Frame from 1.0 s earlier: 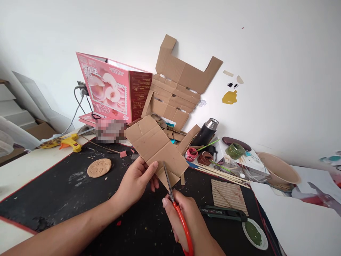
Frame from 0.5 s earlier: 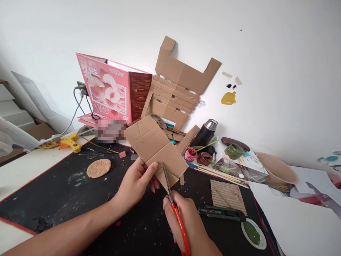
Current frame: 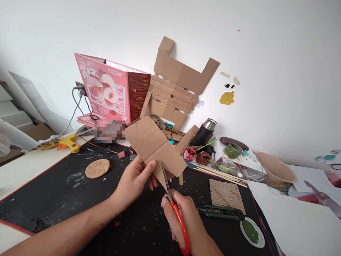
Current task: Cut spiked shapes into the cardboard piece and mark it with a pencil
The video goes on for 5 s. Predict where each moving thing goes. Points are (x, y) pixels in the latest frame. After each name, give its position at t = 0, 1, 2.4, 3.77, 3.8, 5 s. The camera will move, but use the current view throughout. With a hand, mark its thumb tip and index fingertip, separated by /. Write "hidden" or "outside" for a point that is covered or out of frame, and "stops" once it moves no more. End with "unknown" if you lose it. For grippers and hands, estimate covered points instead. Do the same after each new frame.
brown cardboard piece with notches: (155, 150) (155, 147) (164, 160) (145, 139) (145, 139) (147, 142)
scissors with red and yellow handles: (172, 203) (194, 190) (185, 195) (178, 198) (179, 198) (176, 204)
left hand: (160, 160)/(155, 165) (152, 150)/(153, 152) (162, 160)/(160, 170) (143, 143)/(143, 150) (143, 143)/(144, 151) (152, 155)/(153, 161)
right hand: (160, 198)/(163, 209) (189, 174)/(180, 183) (174, 182)/(174, 196) (176, 188)/(163, 190) (175, 188)/(163, 191) (166, 196)/(160, 197)

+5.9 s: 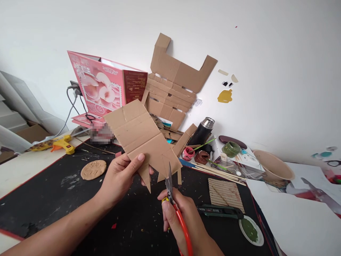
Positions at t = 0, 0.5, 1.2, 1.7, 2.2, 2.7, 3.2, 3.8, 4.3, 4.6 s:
brown cardboard piece with notches: (142, 140) (143, 140) (142, 140) (143, 141) (144, 143) (145, 145) (145, 145) (145, 145) (143, 144) (146, 146)
left hand: (148, 156)/(148, 161) (149, 158)/(149, 163) (150, 159)/(148, 165) (149, 158)/(149, 164) (149, 157)/(149, 164) (149, 156)/(150, 164) (150, 156)/(150, 164) (150, 156)/(150, 165) (150, 157)/(149, 165) (153, 158)/(152, 170)
right hand: (161, 200)/(158, 202) (161, 200)/(157, 204) (161, 199)/(158, 207) (162, 196)/(160, 209) (164, 195)/(162, 208) (164, 195)/(164, 207) (164, 194)/(167, 208) (162, 196)/(164, 207) (155, 216)/(160, 200) (158, 204)/(161, 204)

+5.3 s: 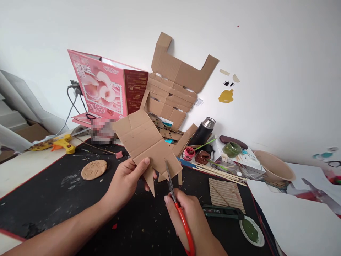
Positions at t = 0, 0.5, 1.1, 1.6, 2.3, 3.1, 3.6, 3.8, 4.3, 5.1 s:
brown cardboard piece with notches: (147, 147) (147, 147) (147, 147) (147, 148) (148, 148) (149, 148) (148, 147) (148, 146) (148, 147) (154, 151)
left hand: (153, 159)/(153, 169) (152, 159)/(152, 169) (153, 158)/(153, 170) (156, 161)/(154, 174) (155, 160)/(153, 172) (154, 160)/(155, 172) (155, 161)/(154, 171) (154, 159)/(153, 171) (154, 161)/(152, 171) (160, 164)/(158, 177)
right hand: (165, 196)/(172, 210) (164, 196)/(167, 210) (156, 213)/(162, 201) (163, 198)/(168, 207) (166, 194)/(172, 209) (154, 213)/(162, 198) (153, 226)/(162, 197) (153, 233)/(161, 196) (156, 228)/(161, 195) (165, 196)/(167, 205)

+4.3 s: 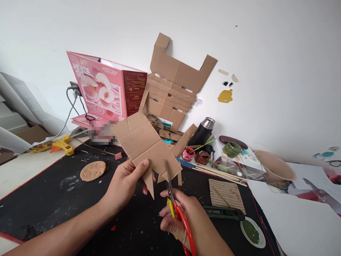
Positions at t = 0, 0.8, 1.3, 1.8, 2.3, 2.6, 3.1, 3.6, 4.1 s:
brown cardboard piece with notches: (147, 147) (152, 152) (153, 152) (153, 153) (152, 153) (152, 153) (151, 151) (130, 135) (165, 163)
scissors with red and yellow handles: (174, 203) (178, 202) (177, 203) (177, 203) (176, 202) (177, 201) (173, 199) (179, 198) (192, 189)
left hand: (152, 161)/(151, 172) (158, 165)/(156, 178) (159, 165)/(157, 178) (158, 164)/(157, 176) (159, 164)/(156, 176) (158, 164)/(157, 177) (155, 160)/(154, 170) (137, 144)/(134, 150) (162, 164)/(156, 174)
right hand: (154, 230)/(160, 196) (164, 197)/(166, 206) (168, 193)/(171, 207) (168, 194)/(171, 207) (166, 193)/(170, 207) (167, 194)/(168, 205) (163, 196)/(164, 204) (167, 191)/(166, 196) (189, 175)/(180, 184)

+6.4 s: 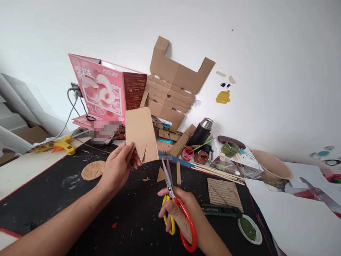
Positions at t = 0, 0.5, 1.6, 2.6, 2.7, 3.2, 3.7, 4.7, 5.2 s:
brown cardboard piece with notches: (141, 135) (150, 141) (151, 140) (152, 141) stops
left hand: (137, 142)/(137, 152) (144, 146)/(140, 159) (141, 147)/(138, 160) (143, 147)/(141, 162) stops
right hand: (165, 199)/(157, 196) (159, 202)/(155, 203) (156, 204)/(156, 208) (156, 203)/(158, 212) (156, 203)/(159, 214) (155, 202)/(160, 214) (157, 199)/(161, 213) stops

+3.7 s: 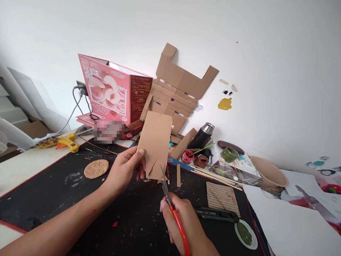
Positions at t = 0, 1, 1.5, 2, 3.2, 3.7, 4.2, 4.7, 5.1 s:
left hand: (148, 150)/(144, 163) (148, 151)/(144, 163) (149, 151)/(144, 163) (151, 151)/(146, 165) (152, 151)/(146, 164) (151, 151)/(146, 164) (153, 153)/(147, 167) stops
right hand: (158, 200)/(161, 214) (160, 200)/(163, 214) (158, 201)/(163, 213) (154, 221)/(159, 206) (160, 200)/(166, 214) (161, 201)/(164, 214) (153, 215)/(159, 208) (159, 200)/(165, 213) (162, 200)/(170, 214)

